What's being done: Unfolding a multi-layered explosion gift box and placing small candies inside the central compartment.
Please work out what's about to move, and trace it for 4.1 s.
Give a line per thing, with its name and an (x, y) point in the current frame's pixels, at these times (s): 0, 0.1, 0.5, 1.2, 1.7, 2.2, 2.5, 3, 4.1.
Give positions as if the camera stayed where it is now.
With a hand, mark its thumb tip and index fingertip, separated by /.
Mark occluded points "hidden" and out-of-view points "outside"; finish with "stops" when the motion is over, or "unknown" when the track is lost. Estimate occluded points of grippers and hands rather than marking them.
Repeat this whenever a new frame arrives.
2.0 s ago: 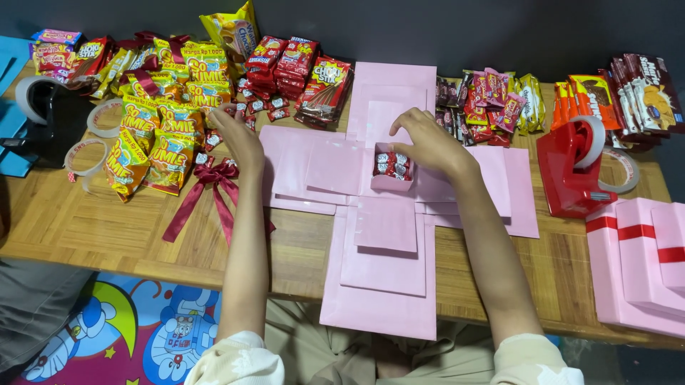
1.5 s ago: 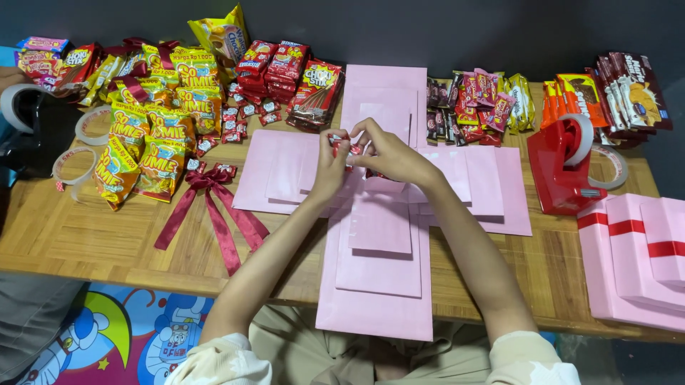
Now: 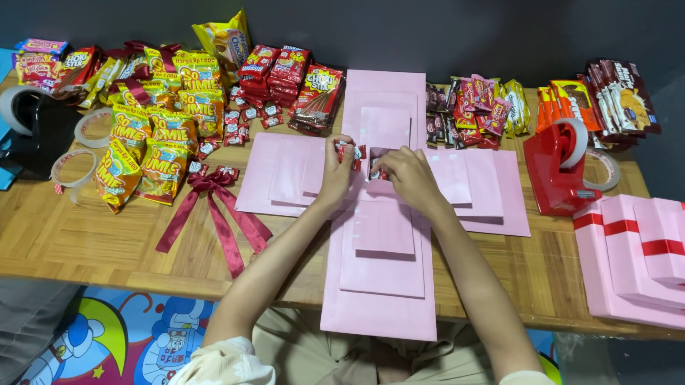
left hand: (350, 143)/(350, 139) (350, 143)/(350, 139) (351, 145)/(352, 140) (362, 149)/(355, 140) (375, 159)/(357, 146) (348, 150)/(352, 141) stops
right hand: (387, 169)/(377, 172) (386, 169)/(377, 170) (388, 169)/(381, 175) (390, 165)/(382, 164) (392, 154)/(383, 149) (393, 160)/(384, 153) (380, 167)/(378, 170) (381, 171)/(380, 170) (388, 160)/(385, 160)

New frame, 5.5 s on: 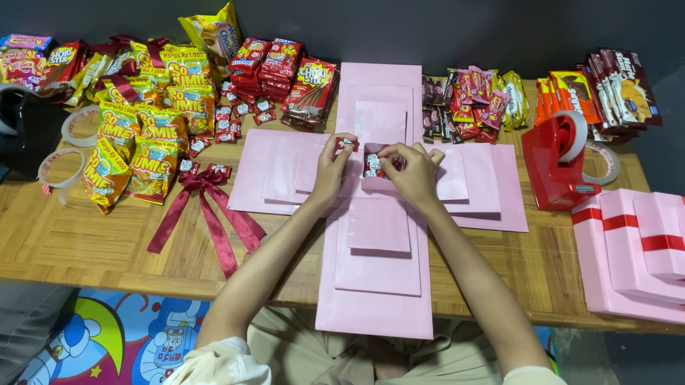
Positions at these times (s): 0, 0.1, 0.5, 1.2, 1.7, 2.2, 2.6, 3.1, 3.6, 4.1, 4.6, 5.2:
left hand: (350, 149)/(355, 138) (349, 149)/(355, 138) (349, 148)/(354, 138) (359, 149)/(358, 129) (343, 151)/(338, 117) (353, 149)/(347, 136) (362, 153)/(351, 137) (357, 148)/(364, 140) (374, 160)/(367, 152) (372, 164)/(376, 167) (376, 170)/(377, 174) (261, 124)/(260, 111)
right hand: (380, 162)/(380, 155) (380, 162)/(382, 158) (389, 158)/(380, 163) (383, 162)/(377, 154) (390, 151)/(392, 148) (383, 152)/(382, 156) (392, 150)/(380, 144) (378, 151)/(381, 152) (401, 153)/(394, 147) (390, 169)/(395, 166) (397, 162)/(395, 172) (408, 156)/(399, 150)

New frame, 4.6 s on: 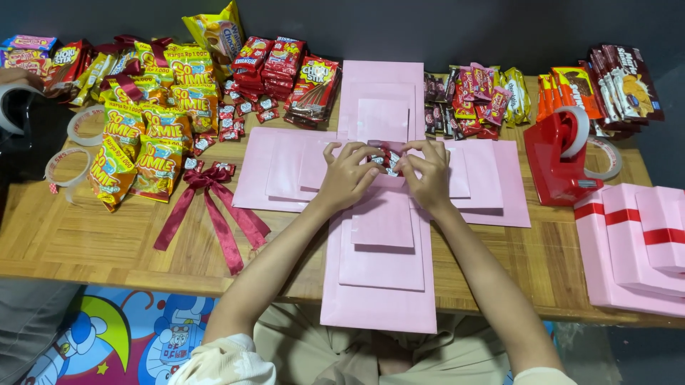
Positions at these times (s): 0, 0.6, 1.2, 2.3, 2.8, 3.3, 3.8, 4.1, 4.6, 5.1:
handful of small red-and-white candies: (230, 126) (228, 121) (223, 119) (380, 168) (374, 166) (371, 167) (370, 168) (370, 168) (373, 165) (348, 154)
small red-and-white wrapped candy: hidden hidden hidden (387, 166) (405, 165) (394, 164) (393, 165) (391, 172) hidden hidden
left hand: (378, 168)/(380, 172) (263, 123)/(263, 110) (250, 121)/(231, 112) (383, 173)/(388, 163) (367, 167)/(375, 158) (366, 168)/(373, 161) (367, 171)/(374, 163) (369, 168)/(376, 159) (385, 171)/(385, 152) (355, 145)/(355, 148)
right hand: (399, 160)/(397, 170) (410, 154)/(401, 148) (406, 158)/(401, 164) (388, 177)/(388, 156) (410, 164)/(419, 139) (398, 161)/(400, 157) (402, 159)/(395, 158) (397, 165)/(393, 169) (392, 168)/(394, 168) (395, 158)/(399, 155)

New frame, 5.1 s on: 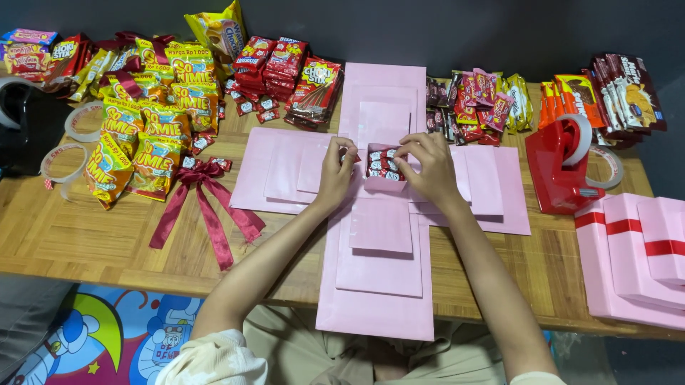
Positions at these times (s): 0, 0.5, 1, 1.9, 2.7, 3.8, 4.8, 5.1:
handful of small red-and-white candies: (347, 154) (350, 154) (355, 163) (350, 166) (347, 173) hidden hidden hidden
small red-and-white wrapped candy: hidden hidden hidden hidden hidden (347, 174) (382, 152) (378, 162)
left hand: (354, 145)/(354, 148) (357, 147)/(357, 148) (347, 143)/(356, 147) (339, 144)/(351, 155) (333, 143)/(348, 152) (335, 142)/(350, 136) (365, 154)/(363, 131) (361, 151)/(364, 162)
right hand: (395, 159)/(398, 156) (396, 157)/(395, 153) (394, 157)/(393, 158) (371, 159)/(374, 156) (394, 172)/(386, 172) (351, 178)/(366, 170) (393, 153)/(389, 149) (385, 162)/(381, 160)

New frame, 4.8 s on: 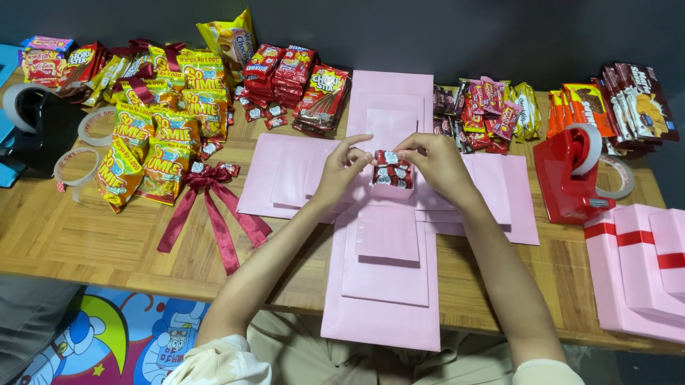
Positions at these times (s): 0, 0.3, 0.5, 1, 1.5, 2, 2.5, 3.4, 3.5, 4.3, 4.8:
handful of small red-and-white candies: hidden hidden hidden (258, 112) (258, 112) (254, 111) (260, 112) (253, 102) (267, 93) (368, 117) (377, 114)
small red-and-white wrapped candy: hidden hidden hidden hidden hidden hidden hidden hidden hidden (400, 128) (397, 159)
left hand: (371, 159)/(370, 135) (368, 156)/(371, 167) (374, 163)/(375, 173) (323, 127)/(328, 122) (241, 132)/(221, 133) (257, 131)/(260, 117) (280, 121)/(279, 102) (259, 103)/(256, 88) (271, 96)/(272, 80) (382, 124)/(382, 104) (388, 125)/(385, 100)
right hand: (400, 158)/(396, 154) (391, 167)/(387, 165) (388, 170)/(389, 161) (392, 148)/(395, 146) (389, 150)/(391, 146) (387, 152)/(385, 141) (390, 151)/(388, 141) (391, 139)/(388, 128) (391, 140)/(387, 131) (411, 132)/(408, 125) (399, 156)/(402, 151)

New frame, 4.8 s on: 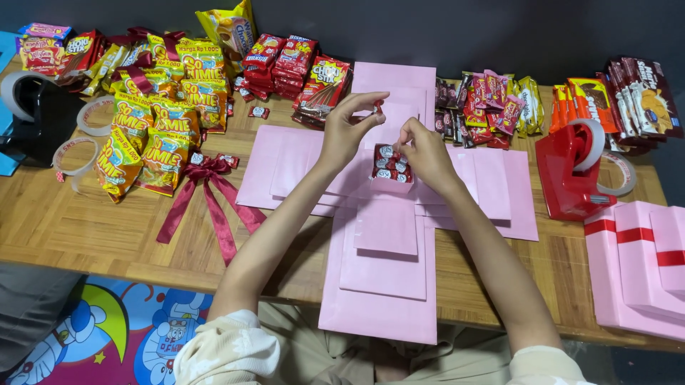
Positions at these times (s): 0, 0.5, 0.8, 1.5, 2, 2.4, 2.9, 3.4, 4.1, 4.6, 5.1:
handful of small red-and-white candies: (377, 107) (384, 117) (381, 135) (378, 141) (372, 137) (374, 141) hidden hidden hidden hidden hidden
small red-and-white wrapped candy: hidden hidden (390, 136) (401, 148) (395, 170) (395, 170) hidden hidden hidden hidden hidden
small red-and-white wrapped candy: hidden hidden hidden hidden hidden hidden (393, 139) (396, 131) (394, 164) stops
left hand: (388, 118)/(385, 93) (392, 128)/(395, 102) (384, 142)/(392, 117) (387, 155)/(398, 129) (379, 132)/(383, 107) (382, 133)/(385, 107) (396, 145)/(390, 111) (403, 136)/(400, 116) (382, 116)/(385, 114) (312, 102)/(303, 102) (258, 106)/(257, 110)
right hand: (399, 150)/(402, 145) (395, 140)/(401, 130) (389, 137)/(386, 124) (405, 154)/(401, 144) (403, 170)/(398, 169) (406, 173)/(404, 168) (397, 155)/(394, 139) (395, 143)/(394, 131) (401, 173)/(404, 165) (398, 166)/(402, 166) (399, 138)/(405, 158)

